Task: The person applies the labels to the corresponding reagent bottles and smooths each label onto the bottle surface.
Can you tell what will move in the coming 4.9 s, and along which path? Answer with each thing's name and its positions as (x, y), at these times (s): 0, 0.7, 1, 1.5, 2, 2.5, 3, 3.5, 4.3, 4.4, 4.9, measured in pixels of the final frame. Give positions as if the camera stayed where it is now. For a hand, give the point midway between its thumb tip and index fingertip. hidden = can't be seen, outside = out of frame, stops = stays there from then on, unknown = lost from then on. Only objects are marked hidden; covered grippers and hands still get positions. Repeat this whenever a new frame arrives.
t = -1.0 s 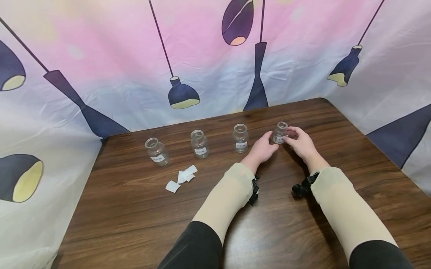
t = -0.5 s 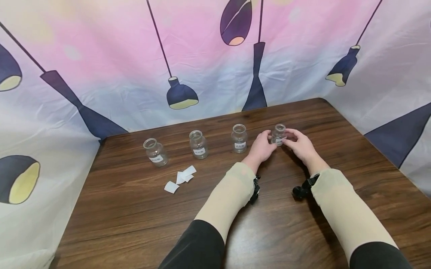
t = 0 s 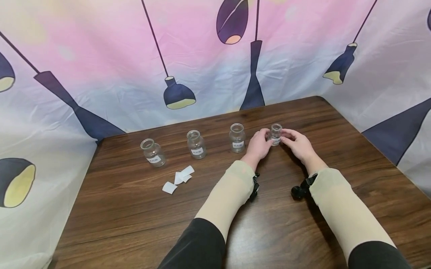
left hand: (267, 135) (267, 140) (266, 139) (266, 135) (265, 134) (265, 138) (266, 139) (266, 138) (266, 141) (265, 142) (263, 148)

